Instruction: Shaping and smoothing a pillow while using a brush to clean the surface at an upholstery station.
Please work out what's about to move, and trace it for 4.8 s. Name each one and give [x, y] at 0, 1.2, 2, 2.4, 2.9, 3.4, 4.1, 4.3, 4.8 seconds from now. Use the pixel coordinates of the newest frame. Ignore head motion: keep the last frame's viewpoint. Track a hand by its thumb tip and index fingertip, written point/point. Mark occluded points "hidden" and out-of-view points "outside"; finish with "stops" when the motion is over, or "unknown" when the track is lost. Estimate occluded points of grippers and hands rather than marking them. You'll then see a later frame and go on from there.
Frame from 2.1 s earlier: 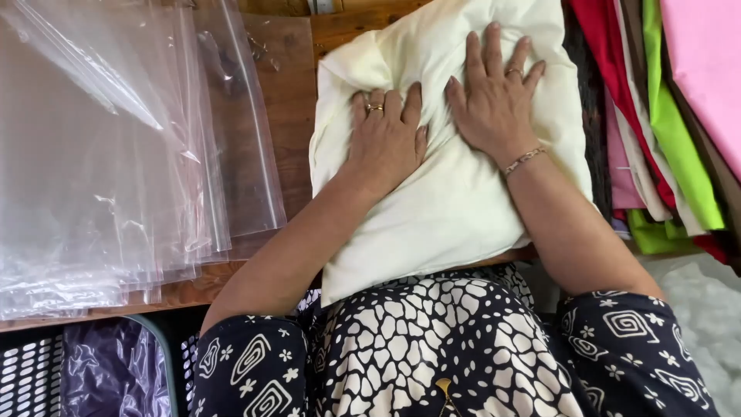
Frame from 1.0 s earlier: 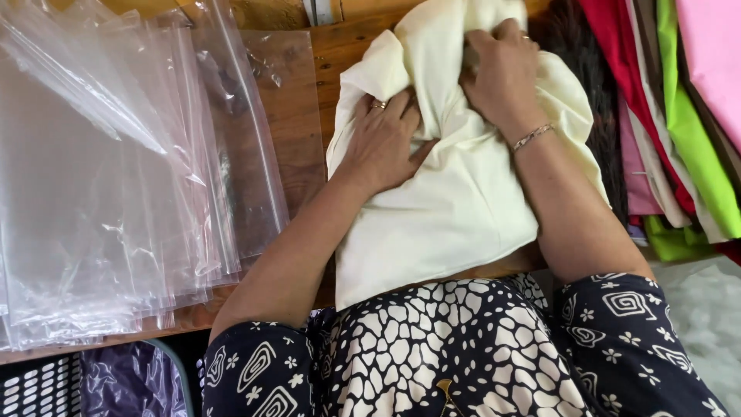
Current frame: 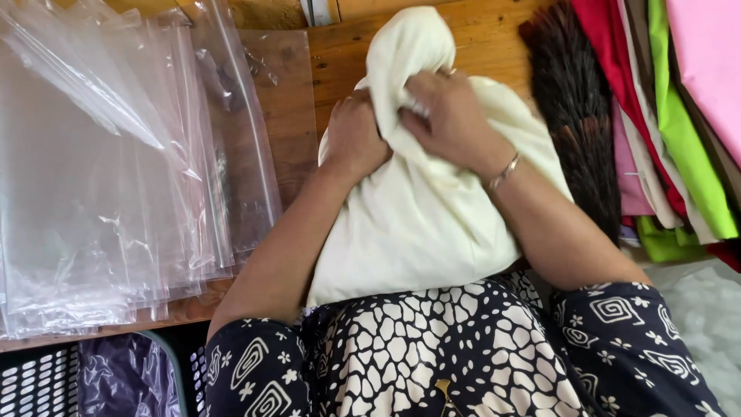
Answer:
cream square pillow: [426, 174] [416, 124] [400, 128] [414, 123] [412, 132] [410, 139] [410, 137] [443, 146] [433, 155]
left hand: [399, 120]/[387, 111] [376, 101]/[340, 80] [410, 128]/[378, 80] [417, 129]/[387, 79] [419, 130]/[380, 80] [431, 137]/[409, 77] [371, 127]/[363, 99] [345, 112]/[347, 98] [441, 111]/[414, 51]
right hand: [407, 115]/[422, 109] [496, 72]/[535, 100] [424, 103]/[441, 46] [486, 72]/[486, 44] [460, 102]/[451, 76] [428, 125]/[434, 109] [442, 115]/[443, 76] [516, 82]/[538, 55] [449, 167]/[480, 103]

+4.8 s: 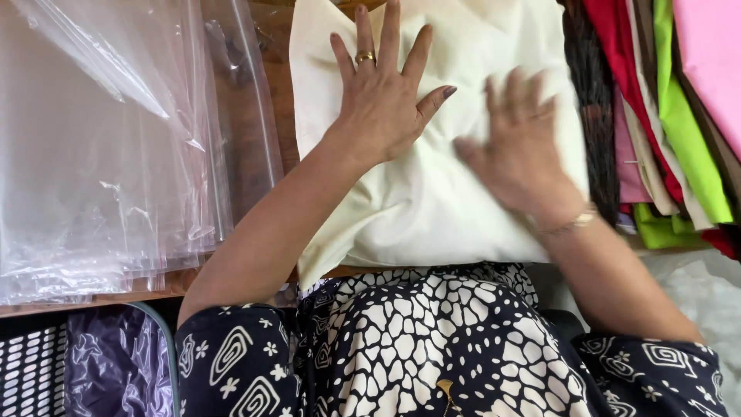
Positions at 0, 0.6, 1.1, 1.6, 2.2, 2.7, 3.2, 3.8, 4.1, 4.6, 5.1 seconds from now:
cream square pillow: [438, 133] [425, 131] [421, 130] [416, 140] [413, 140] [410, 138] [423, 127] [415, 106] [393, 114] [419, 104] [416, 133]
left hand: [447, 88]/[424, 27] [439, 123]/[436, 70] [433, 129]/[434, 80] [437, 132]/[431, 90] [436, 110]/[415, 65] [430, 110]/[410, 73] [397, 82]/[375, 77] [454, 127]/[424, 57] [433, 126]/[420, 79] [420, 105]/[399, 78] [443, 119]/[421, 71]
right hand: [453, 145]/[485, 84] [476, 53]/[500, 28] [443, 33]/outside [420, 44]/[441, 22] [452, 33]/[473, 8] [452, 52]/[461, 18] [509, 74]/[521, 52] [495, 39]/[530, 35] [391, 108]/[397, 100] [492, 51]/[536, 16] [504, 11]/[535, 12]

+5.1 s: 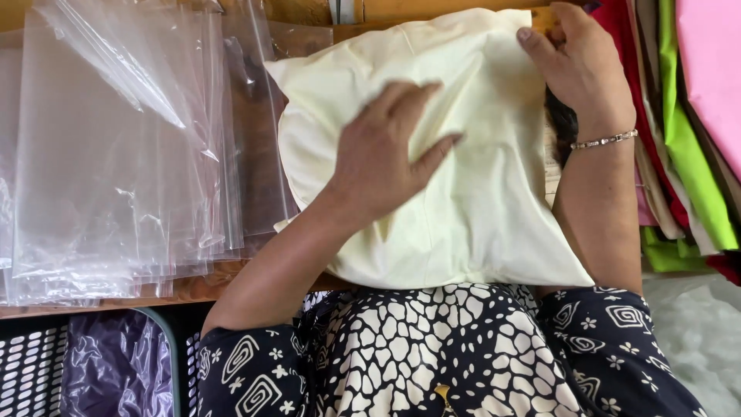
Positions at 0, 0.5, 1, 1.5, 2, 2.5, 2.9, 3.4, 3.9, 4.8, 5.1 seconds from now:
cream square pillow: [428, 151] [401, 168] [405, 174] [406, 169] [432, 154] [433, 122] [456, 135] [426, 151] [442, 158] [437, 166] [430, 165]
left hand: [458, 141]/[437, 92] [418, 125]/[400, 80] [425, 129]/[415, 87] [415, 130]/[410, 85] [392, 96]/[376, 82] [362, 56]/[350, 67] [427, 101]/[386, 96] [431, 143]/[421, 106] [463, 147]/[430, 119] [456, 150]/[431, 100] [451, 153]/[423, 96]
right hand: [518, 36]/[549, 38] [399, 122]/[407, 96] [389, 126]/[397, 109] [409, 129]/[393, 109] [529, 32]/[552, 63] [554, 72]/[566, 70] [566, 7]/[592, 30] [398, 120]/[396, 109] [491, 54]/[525, 12] [458, 72]/[463, 46] [448, 86]/[444, 72]

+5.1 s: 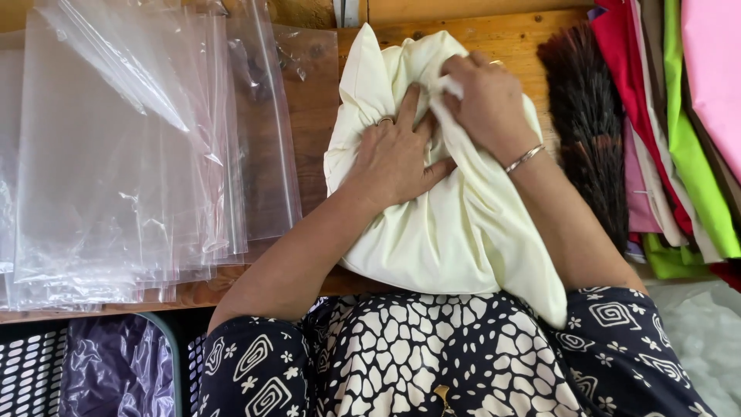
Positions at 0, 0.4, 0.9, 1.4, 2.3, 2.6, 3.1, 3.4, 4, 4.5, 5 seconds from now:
cream square pillow: [434, 171] [433, 175] [434, 167] [444, 160] [438, 152] [428, 156] [426, 151] [416, 170] [424, 166] [415, 128] [432, 116]
left hand: [455, 160]/[428, 103] [437, 157]/[423, 134] [454, 148]/[425, 94] [439, 138]/[415, 106] [447, 157]/[426, 129] [436, 128]/[415, 79] [434, 143]/[431, 92] [435, 143]/[435, 101] [438, 139]/[424, 113] [360, 81]/[358, 54] [451, 133]/[416, 74]
right hand: [451, 93]/[448, 79] [411, 128]/[407, 102] [449, 97]/[466, 67] [506, 58]/[536, 46] [578, 24]/[607, 16] [474, 70]/[503, 75] [508, 67]/[526, 35] [407, 119]/[418, 116] [433, 105]/[437, 92] [492, 88]/[522, 84] [534, 39]/[566, 36]

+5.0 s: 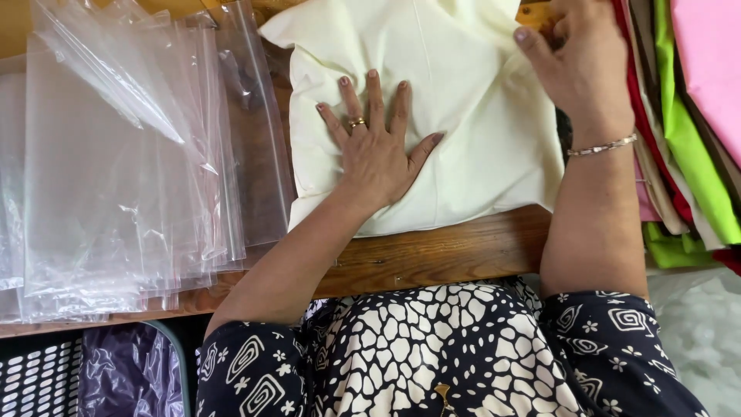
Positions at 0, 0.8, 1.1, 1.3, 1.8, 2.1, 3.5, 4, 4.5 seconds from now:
cream square pillow: [419, 116] [416, 114] [396, 120] [413, 115] [428, 172] [421, 164] [432, 177] [455, 137] [448, 134]
left hand: [437, 132]/[401, 75] [436, 127]/[397, 67] [414, 145]/[419, 122] [413, 140]/[408, 114] [440, 184]/[425, 165] [404, 121]/[379, 73] [427, 108]/[423, 97] [447, 79]/[435, 25] [440, 177]/[414, 122]
right hand: [517, 33]/[548, 28] [524, 28]/[554, 33] [377, 132]/[397, 134] [428, 87]/[446, 96] [535, 108]/[557, 90] [420, 192]/[420, 144] [475, 81]/[487, 78] unknown

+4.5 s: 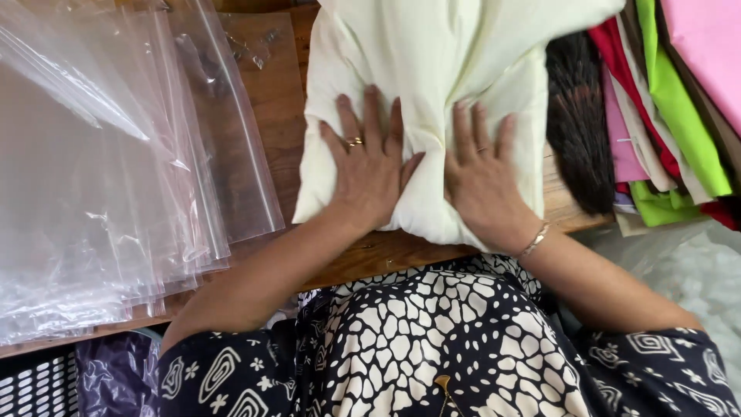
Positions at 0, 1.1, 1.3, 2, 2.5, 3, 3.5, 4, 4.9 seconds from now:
cream square pillow: [426, 110] [415, 115] [415, 121] [412, 133] [418, 129] [415, 125] [414, 123] [418, 126] [414, 131]
left hand: [422, 156]/[390, 100] [415, 177]/[399, 122] [413, 183]/[401, 142] [404, 96]/[381, 44] [406, 105]/[384, 50] [410, 102]/[378, 39] [353, 83]/[352, 76] [348, 91]/[355, 78] [424, 117]/[409, 70]
right hand: [432, 178]/[441, 120] [449, 184]/[457, 129] [466, 186]/[458, 161] [436, 129]/[444, 87] [504, 35]/[536, 26] outside [498, 77]/[539, 73] [509, 46]/[508, 10] [441, 55]/outside

